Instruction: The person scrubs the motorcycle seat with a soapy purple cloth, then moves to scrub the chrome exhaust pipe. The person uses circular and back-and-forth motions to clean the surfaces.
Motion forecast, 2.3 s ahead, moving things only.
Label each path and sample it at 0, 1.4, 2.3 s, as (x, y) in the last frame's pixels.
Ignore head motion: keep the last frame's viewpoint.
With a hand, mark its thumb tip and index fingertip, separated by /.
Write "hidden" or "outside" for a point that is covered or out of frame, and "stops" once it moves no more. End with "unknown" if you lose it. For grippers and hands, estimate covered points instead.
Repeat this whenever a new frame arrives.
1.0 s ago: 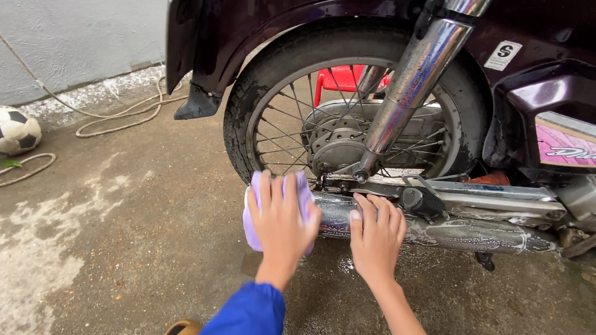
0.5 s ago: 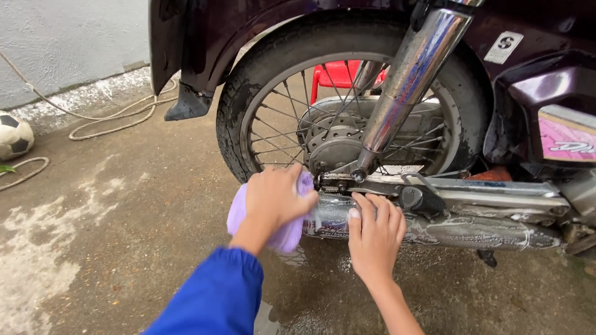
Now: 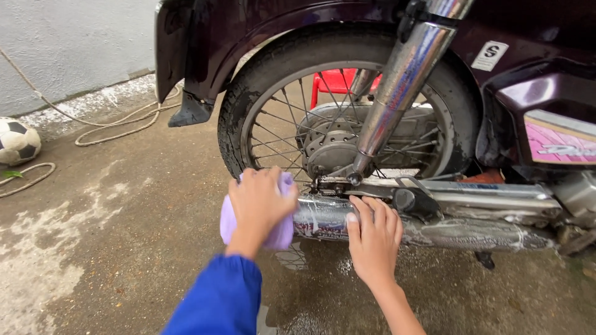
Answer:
purple cloth: (258, 211) (265, 218) (291, 222)
left hand: (293, 183)/(279, 187) (294, 213)/(279, 190) (320, 240)/(311, 213)

